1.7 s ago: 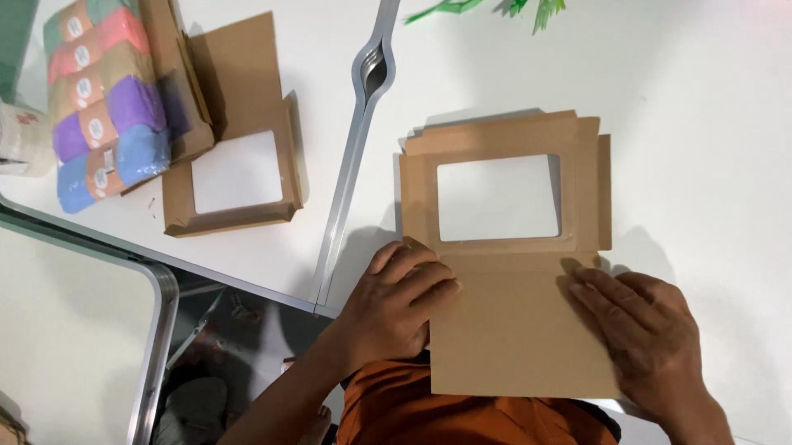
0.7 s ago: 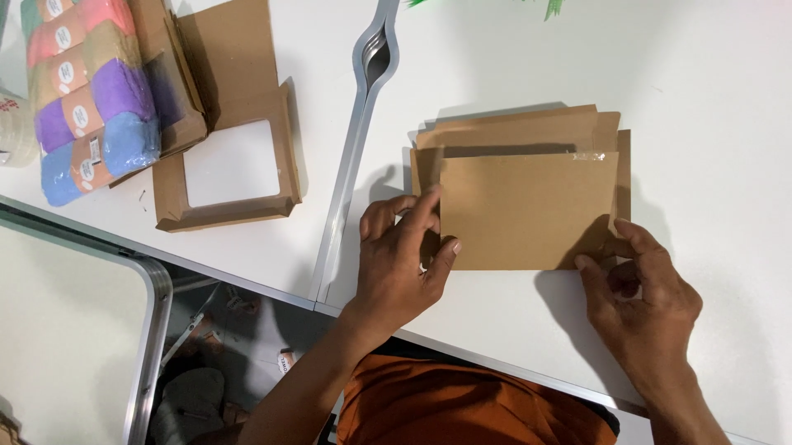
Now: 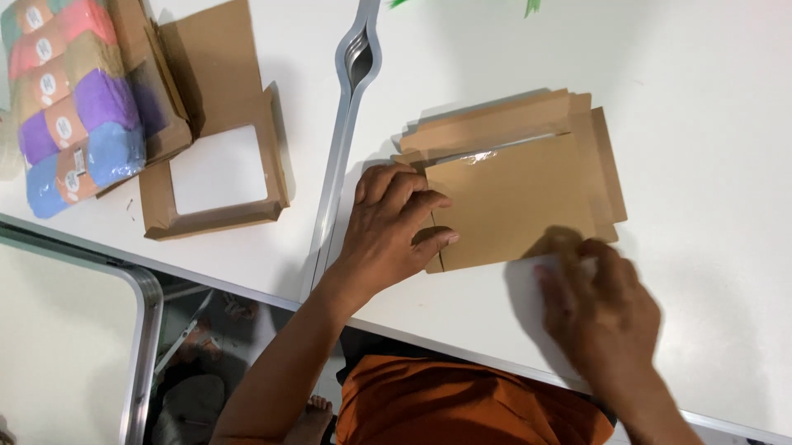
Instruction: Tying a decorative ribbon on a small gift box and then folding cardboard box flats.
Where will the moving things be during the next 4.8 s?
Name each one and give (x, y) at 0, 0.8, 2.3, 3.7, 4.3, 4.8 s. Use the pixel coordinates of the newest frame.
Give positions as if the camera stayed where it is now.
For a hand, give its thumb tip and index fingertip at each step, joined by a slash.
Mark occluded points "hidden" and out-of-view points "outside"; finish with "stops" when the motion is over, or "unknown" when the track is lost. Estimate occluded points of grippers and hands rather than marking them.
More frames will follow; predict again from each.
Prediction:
brown cardboard box flat with window: (514, 190) (507, 184) (506, 183) (507, 177) stops
left hand: (455, 234)/(442, 207) (453, 255)/(444, 205) (457, 259)/(444, 202) stops
right hand: (548, 268)/(559, 242) (449, 291)/(450, 259) (541, 261)/(563, 242) (476, 289)/(493, 257) (538, 263)/(559, 239) (576, 241)/(595, 234)

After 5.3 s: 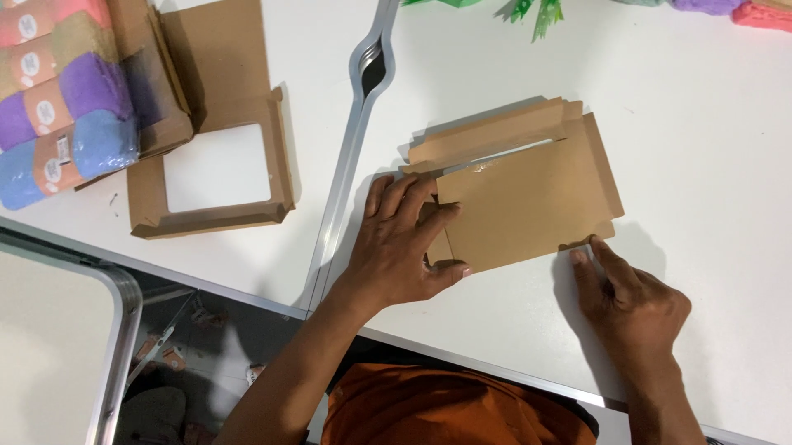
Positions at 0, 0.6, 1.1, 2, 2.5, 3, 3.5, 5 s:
left hand: (467, 270)/(455, 210) (473, 265)/(457, 210) (476, 265)/(459, 209) (463, 261)/(452, 210) (464, 260)/(453, 209) (462, 253)/(456, 207) stops
right hand: (587, 251)/(593, 246) (583, 252)/(591, 249) (525, 281)/(552, 254) (452, 312)/(454, 276) (456, 305)/(457, 274) (456, 305)/(462, 274) (455, 304)/(460, 268) (546, 269)/(576, 253)

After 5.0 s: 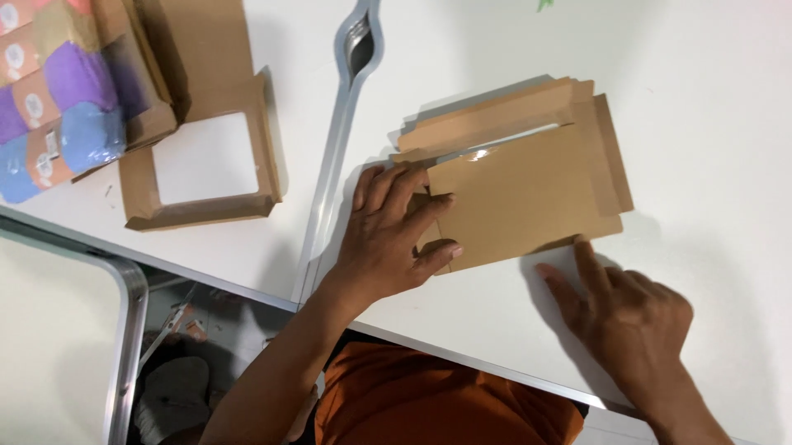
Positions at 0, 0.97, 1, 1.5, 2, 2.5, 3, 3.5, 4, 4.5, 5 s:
brown cardboard box flat with window: (514, 183) (517, 179) (517, 179) (516, 179) (513, 181) (530, 220) (531, 228) (525, 224) (529, 173) stops
left hand: (459, 244)/(448, 203) (459, 240)/(451, 201) (459, 240)/(451, 201) (460, 239)/(452, 201) (458, 242)/(449, 200) (446, 281)/(481, 288) (445, 253)/(464, 252) (426, 239)/(452, 243) (467, 229)/(431, 148) (464, 213)/(453, 178) (452, 211)/(459, 175)
right hand: (546, 261)/(580, 245) (440, 308)/(455, 266) (442, 306)/(457, 266) (565, 257)/(586, 231) (566, 257)/(591, 238) (666, 284)/(689, 275) (618, 312)/(644, 248) (608, 260)/(588, 234) (576, 233)/(591, 218) (578, 234)/(572, 221) (474, 258)/(483, 216)

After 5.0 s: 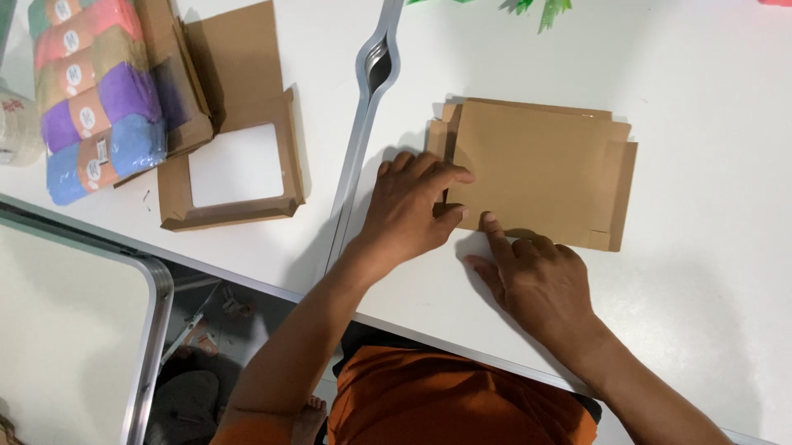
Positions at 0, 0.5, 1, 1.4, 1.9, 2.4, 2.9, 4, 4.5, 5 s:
left hand: (460, 212)/(466, 179) (458, 189)/(465, 184) (458, 178)/(468, 168) (457, 226)/(465, 167) (464, 238)/(463, 160) (464, 239)/(463, 160) (463, 237)/(464, 159) (462, 239)/(460, 162) stops
right hand: (480, 256)/(489, 217) (483, 262)/(490, 225) (485, 275)/(494, 232) (479, 280)/(493, 232) (437, 300)/(455, 248) (504, 279)/(528, 240) (557, 271)/(594, 239) (422, 303)/(448, 250) (477, 281)/(507, 245) (546, 261)/(577, 241)

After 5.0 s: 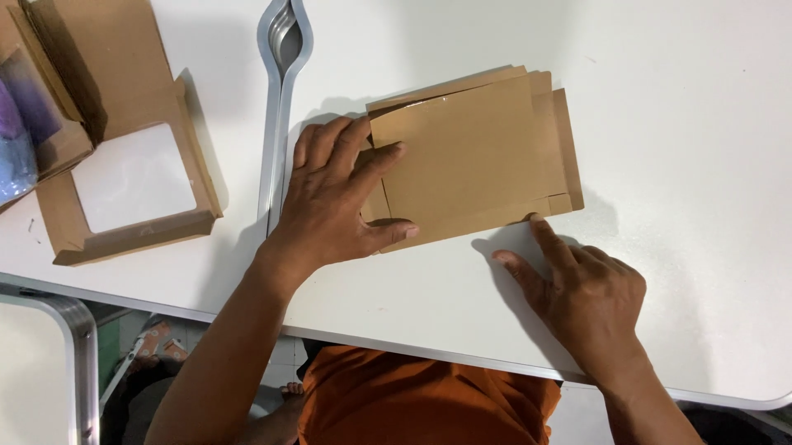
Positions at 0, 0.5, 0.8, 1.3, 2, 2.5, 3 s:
left hand: (413, 231)/(396, 153) (413, 232)/(396, 149) (410, 233)/(397, 151) (410, 236)/(395, 151) (408, 214)/(400, 149) stops
right hand: (503, 250)/(534, 224) (511, 250)/(563, 221) (506, 253)/(548, 217) (510, 247)/(548, 206) (377, 292)/(392, 234) (377, 294)/(398, 231) (389, 285)/(416, 220)

